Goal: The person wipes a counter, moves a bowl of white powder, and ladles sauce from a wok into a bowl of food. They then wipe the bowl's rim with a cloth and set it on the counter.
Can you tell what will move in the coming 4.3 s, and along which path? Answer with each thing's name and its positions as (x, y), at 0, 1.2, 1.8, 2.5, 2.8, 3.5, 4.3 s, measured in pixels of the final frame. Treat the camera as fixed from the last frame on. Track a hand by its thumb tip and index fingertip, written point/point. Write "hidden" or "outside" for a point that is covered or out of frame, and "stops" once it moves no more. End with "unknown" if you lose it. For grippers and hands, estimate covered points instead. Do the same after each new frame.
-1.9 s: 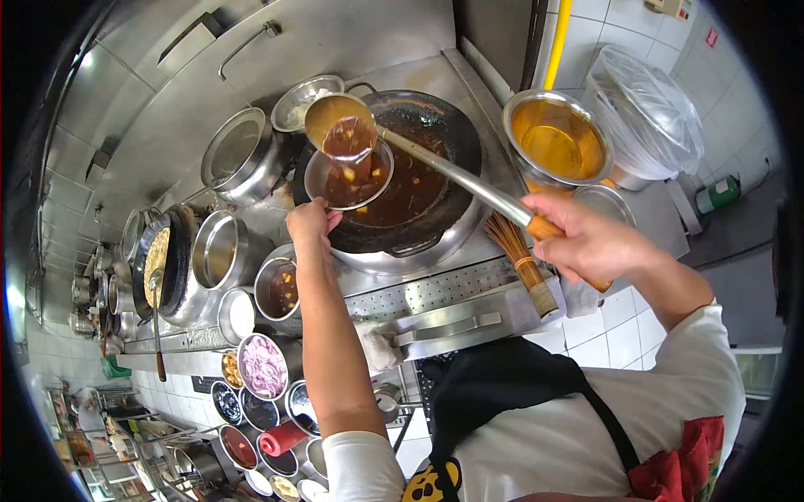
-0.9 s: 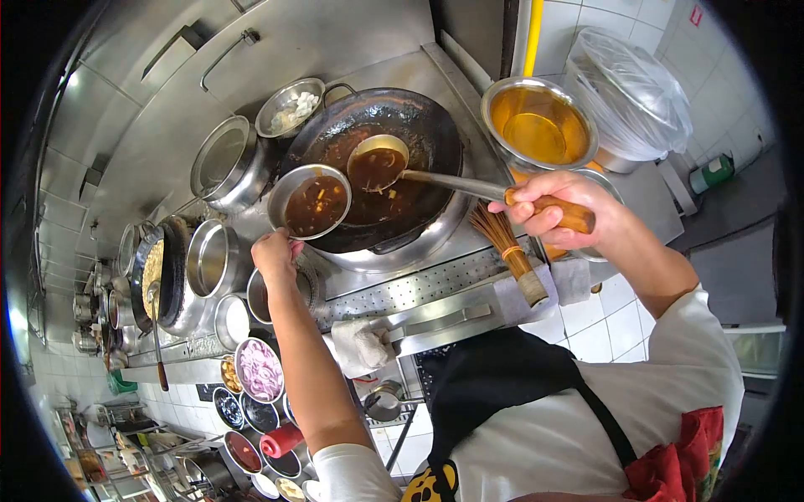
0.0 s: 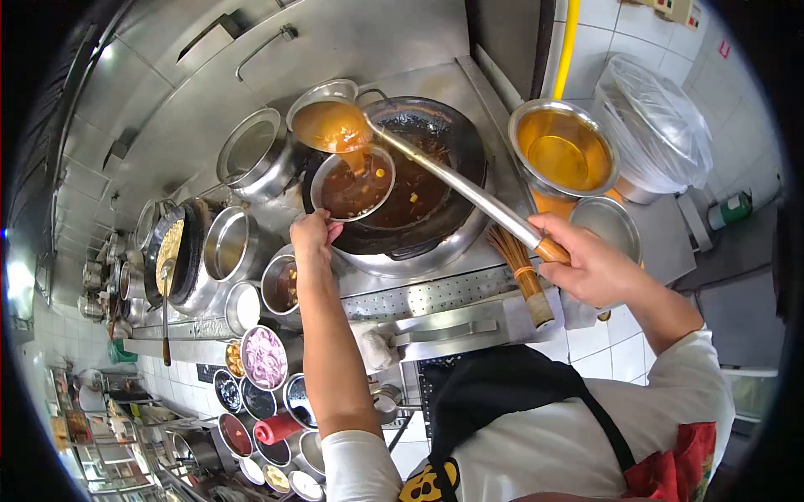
long ladle with wooden handle: (433, 169) (424, 239) (436, 230) (326, 291) (295, 316) (329, 308) (434, 211)
steel serving bowl: (353, 183) (261, 354) stops
left hand: (324, 211)/(328, 212) (252, 390)/(255, 389) (263, 390)/(266, 394) (332, 374)/(311, 369) stops
right hand: (547, 261)/(529, 230) (494, 237)/(474, 251) (501, 226)/(480, 247) (382, 280)/(375, 301) (343, 327)/(343, 326) (397, 351)/(382, 337) (488, 248)/(478, 243)

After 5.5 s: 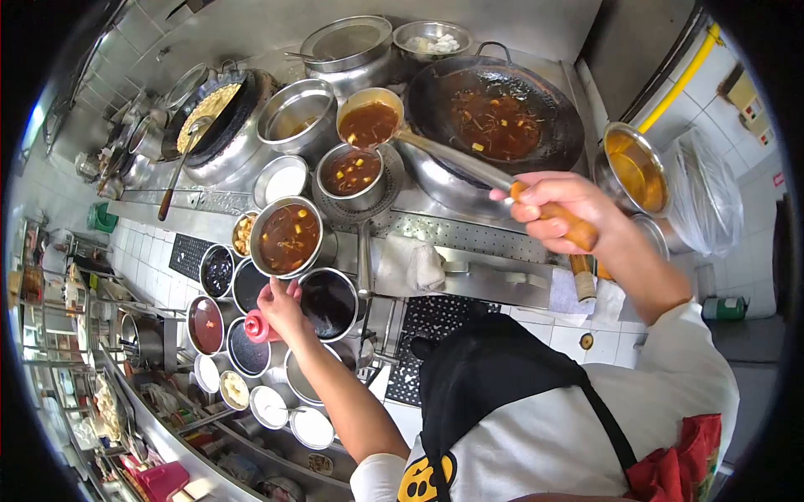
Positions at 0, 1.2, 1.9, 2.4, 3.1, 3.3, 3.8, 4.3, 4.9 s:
long ladle with wooden handle: (459, 161) (587, 133) (592, 177) (593, 153) (462, 171) (438, 182) (500, 159) (559, 126) (565, 146)
left hand: (271, 277)/(273, 282) (277, 277)/(262, 278) (396, 280)/(374, 266) (378, 296)/(360, 283) (358, 326)/(348, 315) (357, 332)/(347, 323) (371, 317)/(358, 306) (401, 293)/(388, 284) (381, 304)/(371, 294)
right hand: (530, 198)/(506, 199) (617, 204)/(613, 182) (627, 220)/(610, 218) (654, 200)/(628, 199) (523, 226)/(505, 215) (501, 246)/(492, 220) (566, 216)/(536, 209) (584, 180)/(582, 171) (628, 189)/(598, 188)

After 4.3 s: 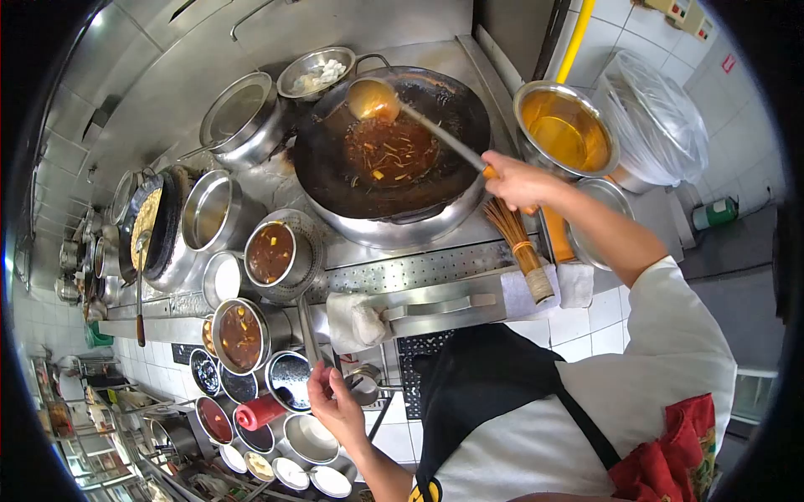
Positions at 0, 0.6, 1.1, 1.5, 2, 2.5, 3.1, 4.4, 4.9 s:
long ladle with wooden handle: (442, 136) (420, 191) (287, 314) (277, 347) (306, 305) (469, 138) (425, 211) (272, 347) (273, 365)
left hand: (333, 373)/(322, 366) (320, 386)/(311, 378) (305, 399)/(296, 391) (253, 381)/(240, 382) (256, 390)/(238, 388) (346, 351)/(327, 338) (338, 366)/(322, 354) (246, 367)/(241, 364) (244, 370)/(240, 368)
right hand: (490, 187)/(488, 174) (519, 214)/(478, 225) (410, 363)/(373, 341) (382, 385)/(359, 356) (423, 341)/(382, 339) (515, 202)/(515, 182) (512, 234)/(481, 244) (368, 386)/(345, 355) (354, 392)/(334, 387)

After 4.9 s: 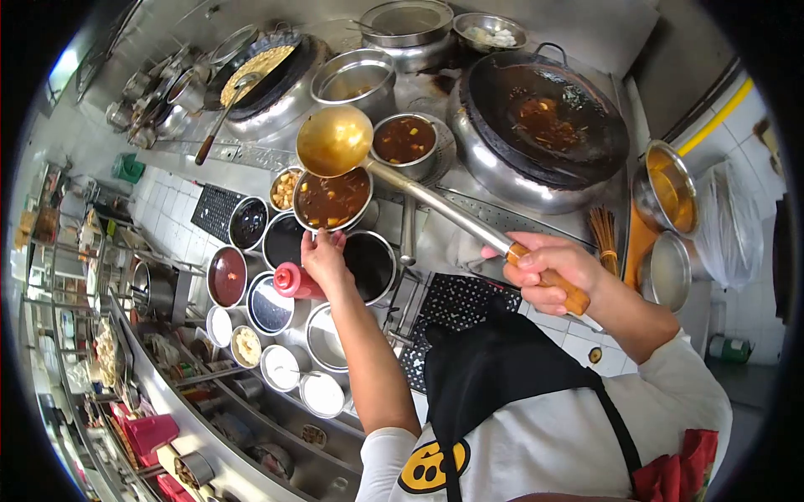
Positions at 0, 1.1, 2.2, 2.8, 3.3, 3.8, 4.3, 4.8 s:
long ladle with wooden handle: (440, 205) (620, 140) (533, 141) (519, 152) (644, 145) (623, 159) (640, 144) (628, 160)
crumpled white cloth: (468, 245) (468, 245) (468, 245) (468, 245) (466, 230) (447, 241) (549, 183) (544, 187)
left hand: (321, 229)/(311, 228) (576, 188)/(570, 168) (507, 269)/(490, 236) (483, 281)/(468, 255) (498, 223)/(464, 204) (472, 245)/(451, 239) (562, 152)/(564, 164) (563, 178)/(557, 174)
right hand: (527, 263)/(491, 257) (647, 203)/(643, 187) (587, 205)/(566, 192) (576, 219)/(553, 206) (660, 211)/(660, 189) (663, 209)/(642, 199) (665, 189)/(659, 176) (659, 212)/(645, 207)

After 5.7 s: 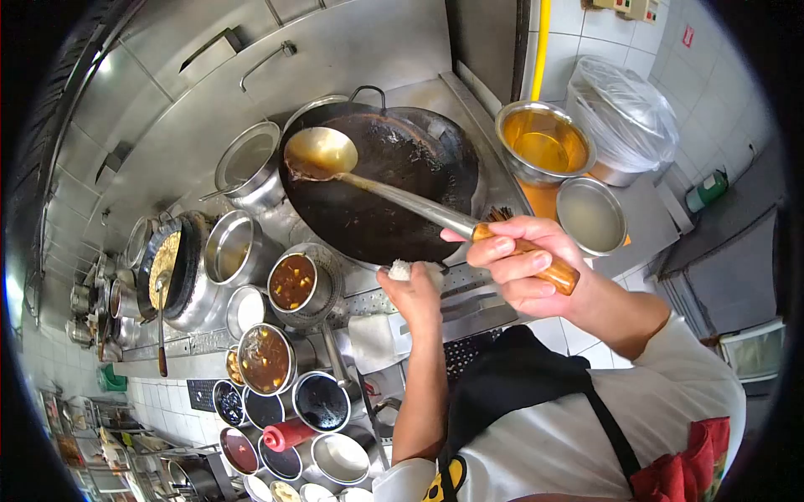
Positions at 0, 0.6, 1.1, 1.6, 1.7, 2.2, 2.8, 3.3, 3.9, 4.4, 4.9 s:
long ladle with wooden handle: (412, 202) (412, 205) (465, 210) (411, 227) (421, 213) (472, 251) (471, 207) (440, 211) (506, 216) (425, 239) (332, 298)
large black wok: (379, 184) (378, 181) (376, 188) (376, 185) (376, 187) (389, 172) (384, 181) (391, 173) (398, 169) (394, 176) (391, 178)
crumpled white cloth: (412, 274) (415, 282) (408, 288) (405, 285) (402, 287) (412, 283) (407, 285) (414, 280) (417, 278) (390, 261) (402, 240)
left hand: (415, 264)/(388, 265) (424, 275)/(392, 270) (415, 283)/(387, 278) (413, 279)/(382, 274) (411, 281)/(380, 276) (423, 280)/(385, 270) (417, 280)/(385, 273) (427, 278)/(392, 268) (430, 275)/(395, 265) (399, 254)/(388, 247) (401, 227)/(398, 238)
right hand: (499, 226)/(473, 237) (452, 236)/(441, 240) (509, 246)/(513, 245) (512, 276)/(463, 276) (518, 272)/(469, 266) (518, 305)/(516, 294) (529, 242)/(502, 243) (518, 247)/(483, 255) (539, 253)/(538, 249) (526, 283)/(486, 287) (423, 319)/(397, 307)

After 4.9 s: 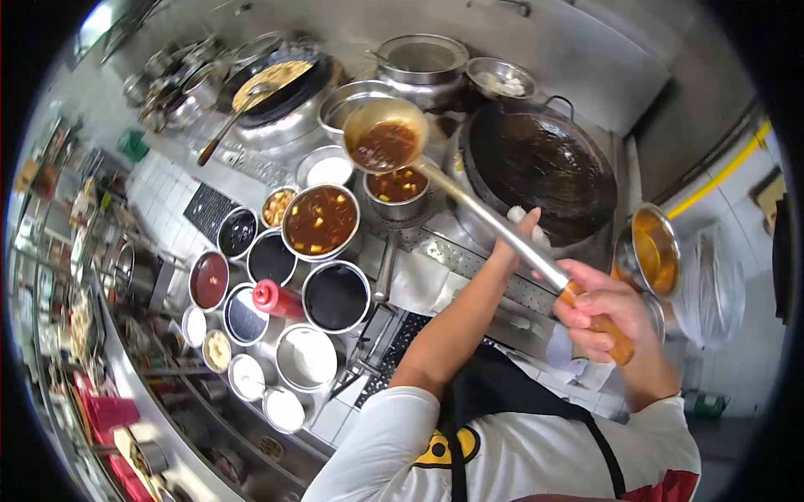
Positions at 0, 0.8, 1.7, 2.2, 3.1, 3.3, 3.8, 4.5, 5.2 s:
long ladle with wooden handle: (492, 222) (422, 242) (582, 197) (563, 204) stops
steel serving bowl: (320, 222) (320, 222) (320, 222) (321, 221) (323, 226) (323, 227) (322, 224) (247, 232) (163, 400)
crumpled white cloth: (528, 226) (417, 269) (423, 281) (423, 281) (423, 281) (423, 281) (423, 281) (423, 281) hidden
left hand: (536, 216)/(520, 222) (433, 267)/(411, 266) (295, 288)/(291, 278) (291, 248)/(293, 244) (289, 250)/(290, 246) (284, 244)/(284, 240) (279, 232)/(284, 229) (197, 260)/(202, 253) (142, 422)/(144, 415)
right hand: (583, 301)/(548, 275) (504, 305)/(476, 286) (610, 271)/(610, 238) (342, 183)/(321, 177) (376, 283)/(320, 281) (377, 219)/(359, 217) (353, 193)/(353, 197) (271, 187)/(273, 191) (160, 376)/(163, 377)

